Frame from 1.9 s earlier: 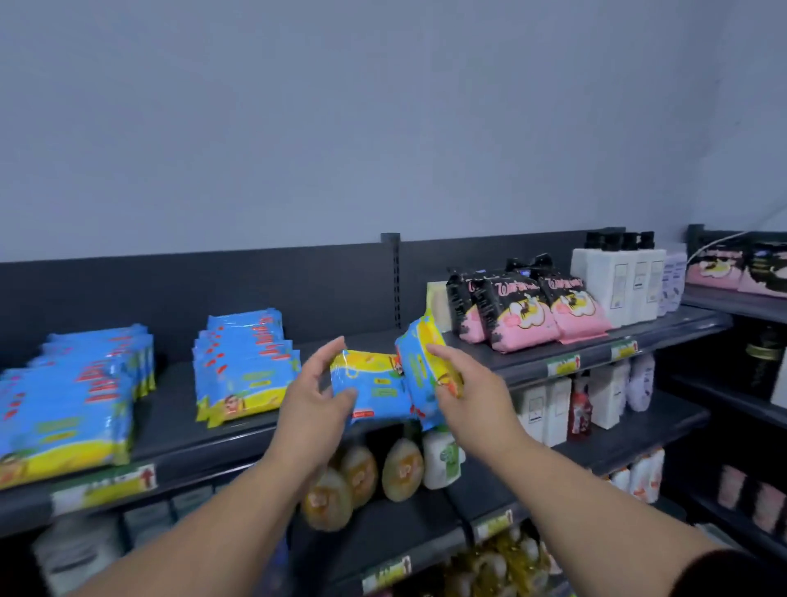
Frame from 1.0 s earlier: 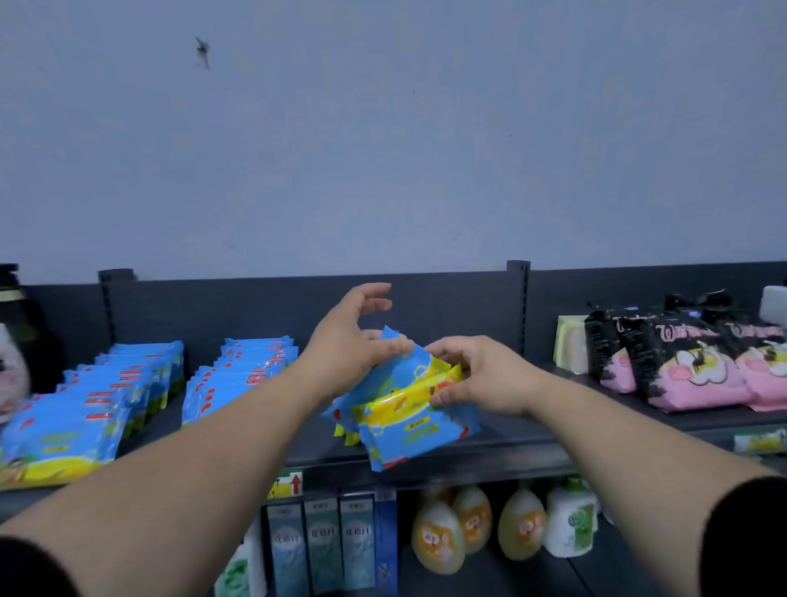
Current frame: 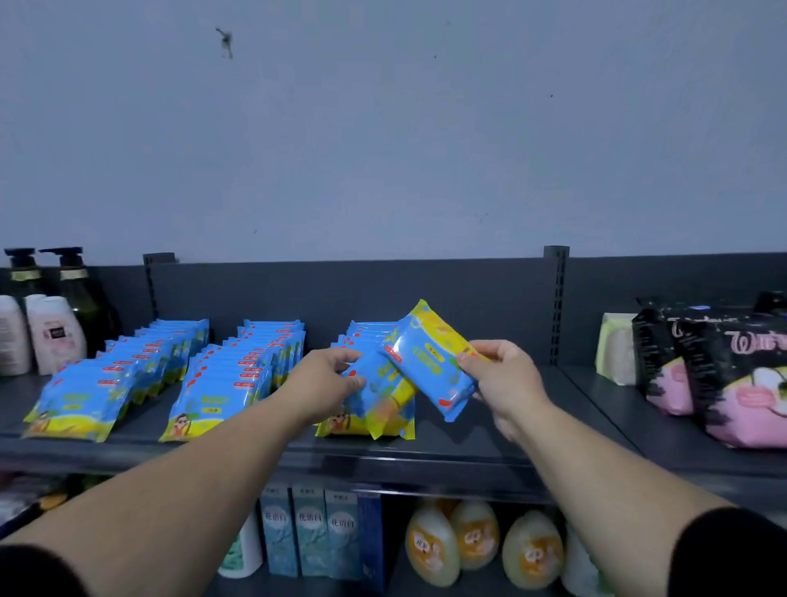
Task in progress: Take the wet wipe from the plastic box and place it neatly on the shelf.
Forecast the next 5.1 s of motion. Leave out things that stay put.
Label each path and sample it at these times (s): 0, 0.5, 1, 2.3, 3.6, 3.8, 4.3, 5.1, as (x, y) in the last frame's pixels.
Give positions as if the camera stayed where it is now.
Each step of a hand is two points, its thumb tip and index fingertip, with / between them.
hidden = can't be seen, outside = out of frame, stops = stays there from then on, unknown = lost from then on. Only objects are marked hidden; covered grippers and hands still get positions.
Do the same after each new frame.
blue and yellow wet wipe pack: (379, 391) (373, 382) (359, 407) hidden hidden hidden hidden hidden
blue and yellow wet wipe pack: (430, 358) (431, 382) (418, 384) (359, 414) hidden hidden hidden hidden
left hand: (363, 377)/(362, 355) (373, 364)/(372, 342) (348, 378)/(358, 361) (349, 413)/(355, 368) outside outside outside outside
right hand: (455, 357)/(464, 350) (441, 397)/(440, 304) (439, 384)/(445, 369) (359, 420)/(383, 371) outside outside outside outside

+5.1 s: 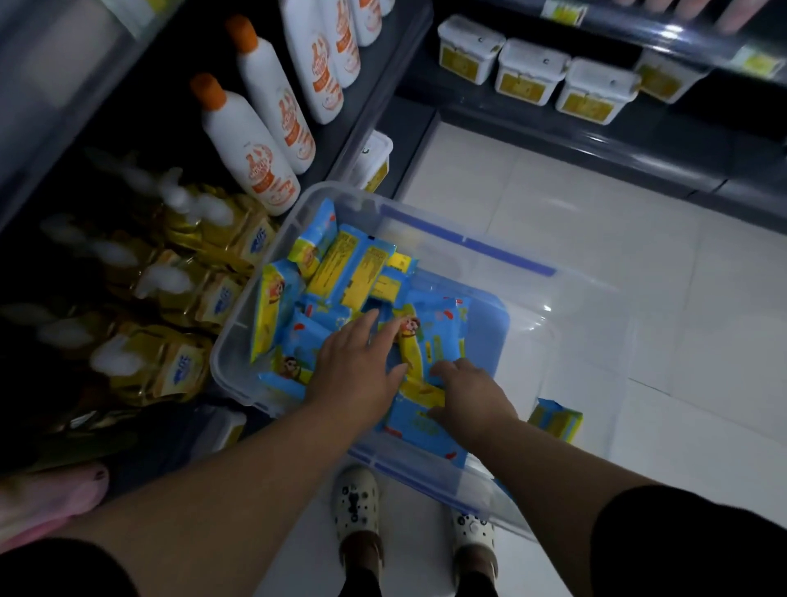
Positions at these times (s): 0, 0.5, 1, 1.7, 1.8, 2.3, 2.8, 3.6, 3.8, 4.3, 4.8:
blue and yellow wet wipe pack: (423, 418) (438, 353) (382, 312) (340, 255) (314, 169) hidden hidden hidden hidden hidden hidden
blue and yellow wet wipe pack: (432, 335) (432, 343) (432, 349) (424, 293) (433, 249) hidden hidden hidden hidden hidden hidden
left hand: (406, 356)/(396, 305) (412, 352)/(393, 304) (369, 317)/(359, 274) (324, 272)/(332, 213) (298, 226)/(310, 146) unknown
right hand: (427, 408)/(431, 367) (446, 363)/(450, 328) (430, 351)/(454, 304) (451, 303)/(448, 225) (461, 262)/(465, 150) unknown

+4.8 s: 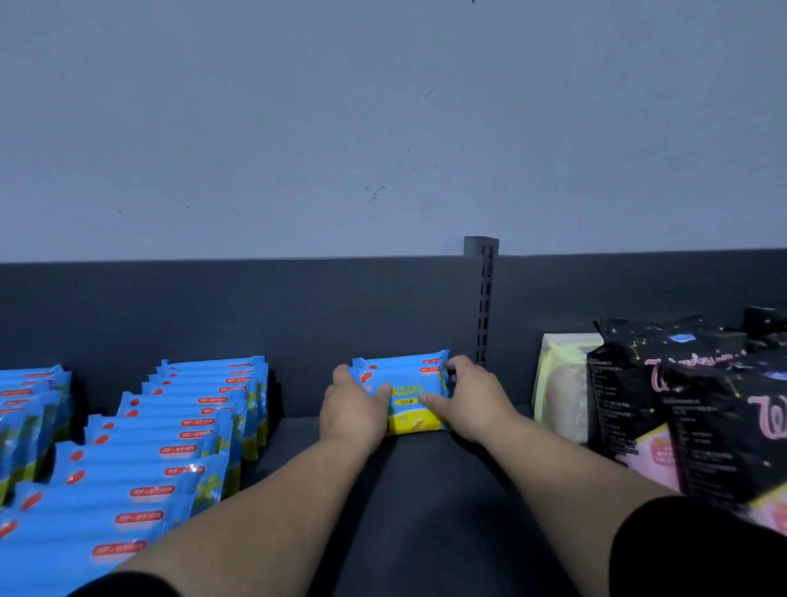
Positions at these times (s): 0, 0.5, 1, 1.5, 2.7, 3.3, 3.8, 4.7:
blue and yellow wet wipe pack: (408, 399) (410, 404) (406, 435) stops
left hand: (382, 379)/(346, 364) (392, 396)/(353, 346) (420, 415)/(385, 356) (628, 584)/(575, 450) unknown
right hand: (420, 389)/(445, 364) (422, 401)/(444, 363) (441, 410)/(472, 357) outside/(751, 536) unknown

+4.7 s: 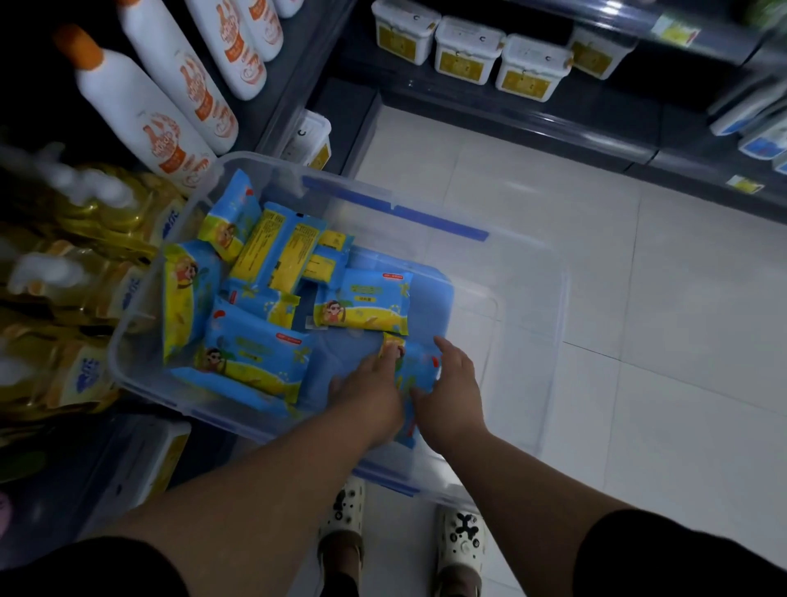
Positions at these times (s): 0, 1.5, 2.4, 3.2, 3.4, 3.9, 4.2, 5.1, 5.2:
blue and yellow wet wipe pack: (413, 379) (294, 265) hidden hidden hidden hidden hidden hidden hidden
blue and yellow wet wipe pack: (364, 300) (385, 277) hidden hidden hidden hidden hidden hidden hidden
left hand: (407, 386)/(395, 340) (272, 206)/(273, 172) unknown
right hand: (420, 388)/(436, 335) (390, 325)/(390, 230) unknown

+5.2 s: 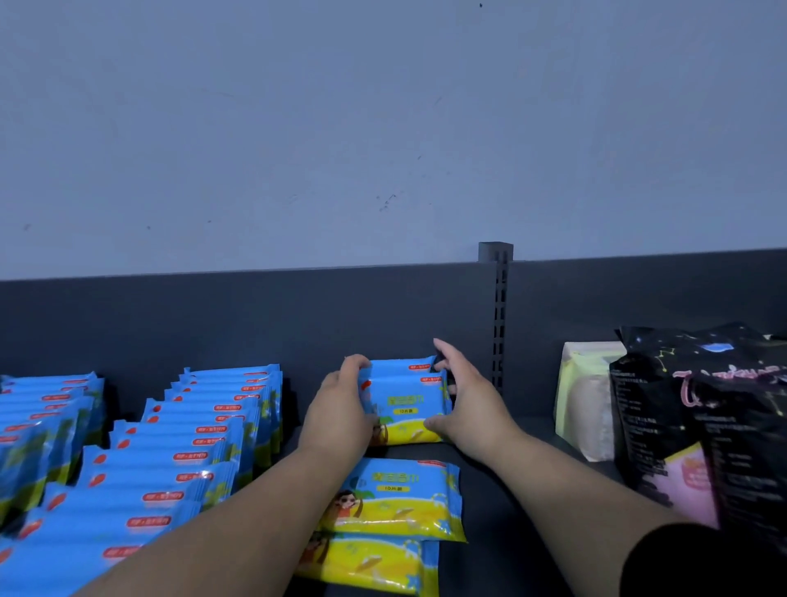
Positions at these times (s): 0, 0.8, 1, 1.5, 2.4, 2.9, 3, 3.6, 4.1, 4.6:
blue and yellow wet wipe pack: (405, 410) (397, 408) (389, 412) (387, 404) hidden hidden hidden hidden hidden hidden
blue and yellow wet wipe pack: (370, 563) (370, 563) (370, 563) (370, 563) (362, 545) (397, 514) (405, 503) (402, 436) (394, 473) (394, 473)
blue and yellow wet wipe pack: (395, 499) (395, 499) (395, 493) (409, 470) (397, 415) (395, 402) stops
left hand: (370, 403)/(367, 358) (368, 403)/(346, 363) (401, 480)/(353, 426) (396, 489)/(369, 410) (414, 513)/(377, 421) (402, 547)/(381, 431) (407, 538)/(380, 413) (384, 478)/(389, 400) (401, 540)/(395, 436) unknown
right hand: (425, 421)/(433, 338) (431, 416)/(427, 349) (427, 429)/(437, 377) (420, 494)/(430, 432) (444, 426)/(424, 386) (412, 544)/(409, 453) (419, 538)/(412, 441) (450, 446)/(424, 403) (461, 550)/(492, 454) unknown

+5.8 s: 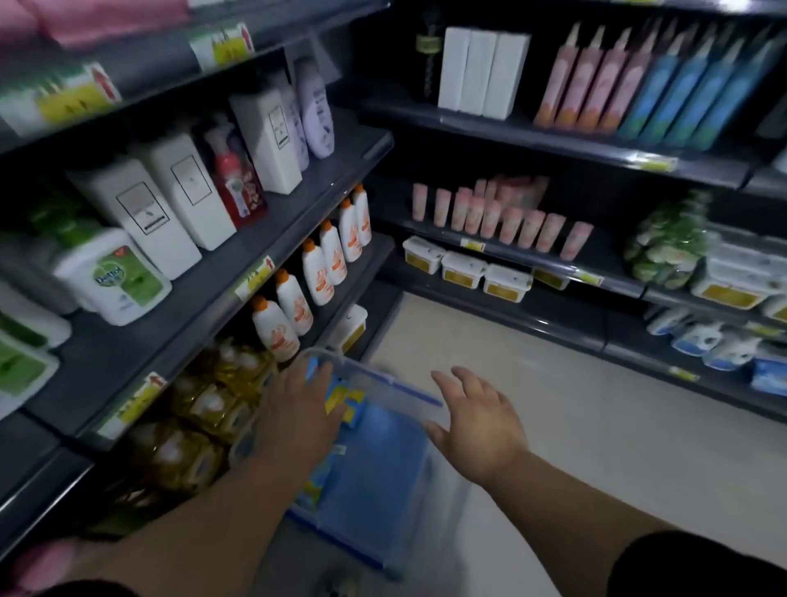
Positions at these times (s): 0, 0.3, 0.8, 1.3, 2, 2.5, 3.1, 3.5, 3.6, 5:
blue and yellow wet wipe pack: hidden (313, 461) (313, 461) (321, 444) (282, 431) (297, 364) outside hidden hidden outside
blue and yellow wet wipe pack: hidden hidden hidden hidden (308, 461) (349, 385) outside hidden hidden outside
left hand: (346, 399)/(328, 355) (302, 431)/(290, 394) (297, 443)/(292, 409) (301, 434)/(293, 397) (257, 425)/(266, 393) (265, 366)/(268, 330) unknown
right hand: (421, 415)/(434, 364) (360, 440)/(373, 403) (310, 467)/(319, 434) (334, 435)/(328, 427) (314, 458)/(317, 449) (369, 379)/(362, 372) (54, 93)/(14, 63) unknown

